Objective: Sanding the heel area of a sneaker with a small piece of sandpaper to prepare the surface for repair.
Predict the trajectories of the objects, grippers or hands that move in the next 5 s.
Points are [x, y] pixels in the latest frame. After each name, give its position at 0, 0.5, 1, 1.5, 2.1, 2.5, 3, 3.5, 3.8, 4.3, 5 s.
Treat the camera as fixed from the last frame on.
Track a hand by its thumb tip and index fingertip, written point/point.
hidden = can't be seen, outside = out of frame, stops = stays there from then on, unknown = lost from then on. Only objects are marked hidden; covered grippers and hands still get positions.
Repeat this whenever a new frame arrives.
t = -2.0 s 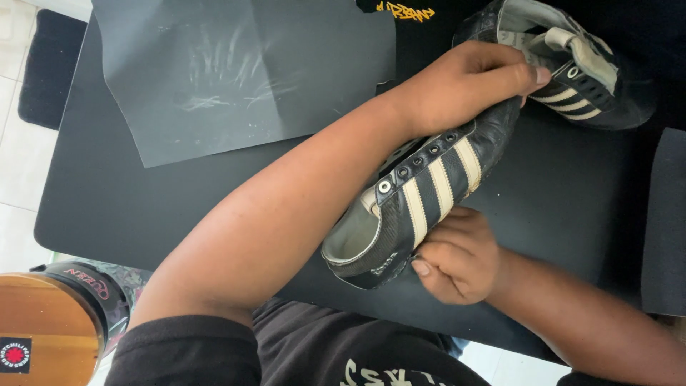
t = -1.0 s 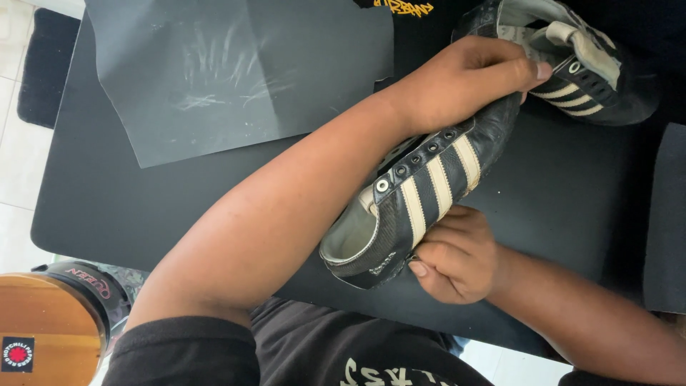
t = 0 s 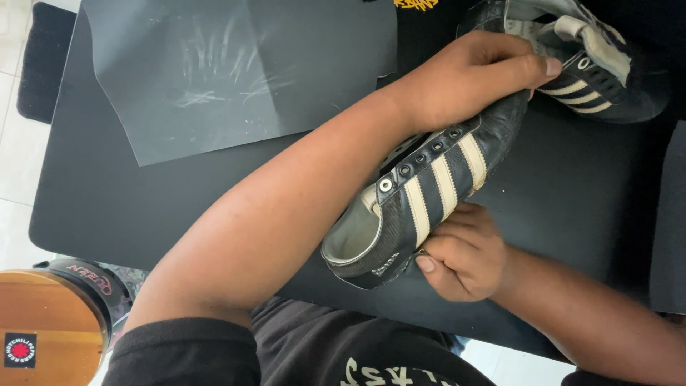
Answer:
left hand: [557, 64]/[500, 88] [557, 62]/[518, 98] [557, 65]/[516, 99] [556, 63]/[520, 101] [557, 63]/[515, 99] [557, 63]/[520, 98] [558, 64]/[517, 98] [558, 65]/[521, 99] [558, 64]/[521, 99] [558, 63]/[514, 97] [560, 63]/[510, 94]

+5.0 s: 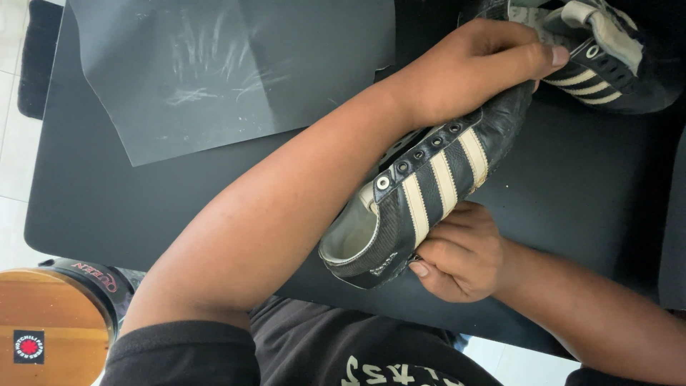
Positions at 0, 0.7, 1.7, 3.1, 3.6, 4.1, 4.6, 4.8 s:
small piece of sandpaper: [413, 258] [412, 260] [412, 260] [420, 268] [409, 268] [388, 287] [406, 269] [400, 278]
left hand: [566, 52]/[513, 86] [563, 53]/[511, 86] [565, 53]/[522, 91] [566, 53]/[503, 79] [565, 53]/[507, 81] [564, 53]/[501, 75] stops
right hand: [418, 263]/[423, 258] [417, 264]/[425, 259] [417, 263]/[420, 256] [424, 270]/[427, 268] [419, 263]/[431, 269] [396, 287]/[414, 283] [414, 270]/[433, 270] [408, 279]/[424, 280]

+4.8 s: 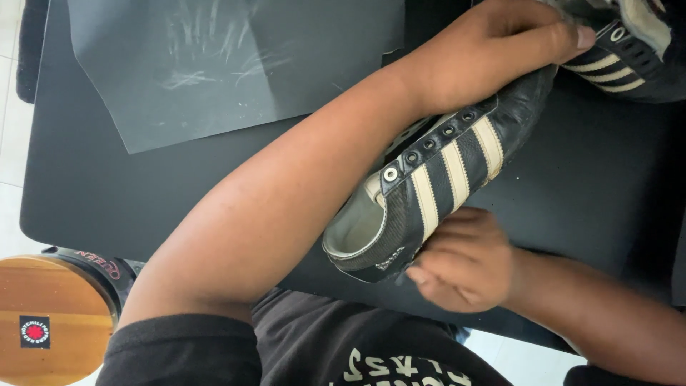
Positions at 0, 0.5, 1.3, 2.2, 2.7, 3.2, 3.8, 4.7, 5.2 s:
small piece of sandpaper: [405, 271] [407, 268] [404, 272] [409, 266] [401, 274] [404, 273] [399, 278] [397, 280] [387, 287]
right hand: [414, 273]/[430, 273] [416, 269]/[435, 271] [410, 270]/[424, 268] [418, 263]/[433, 262] [411, 272]/[421, 269] [414, 271]/[428, 267] [404, 279]/[414, 270] [400, 280]/[414, 273] [385, 289]/[416, 282]

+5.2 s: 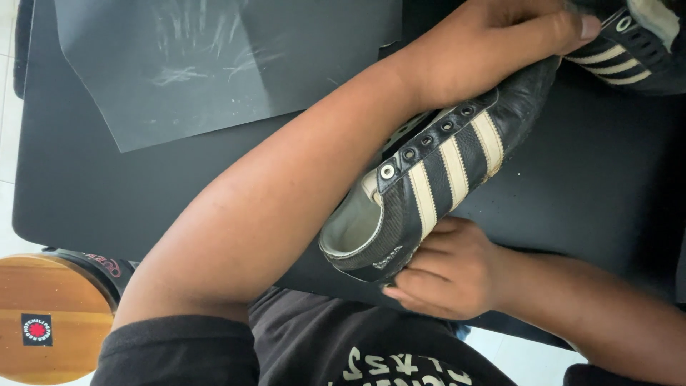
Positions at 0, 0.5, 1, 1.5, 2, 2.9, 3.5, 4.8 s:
small piece of sandpaper: [386, 285] [383, 282] [390, 278] [394, 277] [399, 273] [412, 259] [414, 257] [420, 250]
left hand: [591, 21]/[525, 59] [590, 20]/[523, 55] [594, 23]/[515, 47] [595, 20]/[517, 48] [596, 21]/[516, 49] [598, 19]/[518, 47] [596, 20]/[516, 48] [593, 19]/[523, 50]
right hand: [384, 288]/[416, 279] [385, 287]/[414, 281] [391, 281]/[417, 274] [401, 277]/[415, 272] [404, 274]/[420, 270] [421, 260]/[430, 255] [421, 258]/[434, 254] [427, 252]/[438, 253]

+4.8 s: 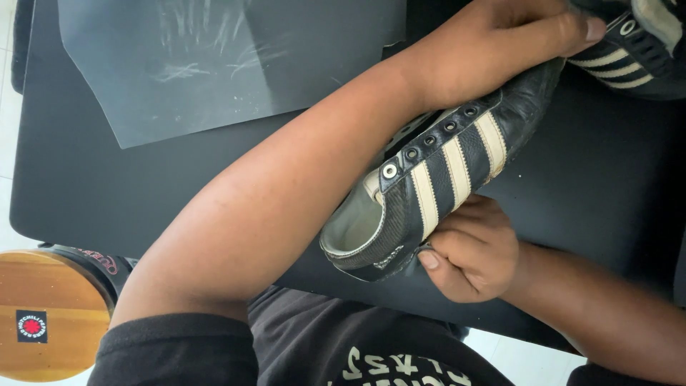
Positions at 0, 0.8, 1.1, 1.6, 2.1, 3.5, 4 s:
left hand: [595, 24]/[525, 53] [597, 26]/[517, 50] [597, 23]/[519, 53] [597, 25]/[520, 51] [599, 22]/[525, 52] [597, 25]/[527, 51] [597, 22]/[550, 58]

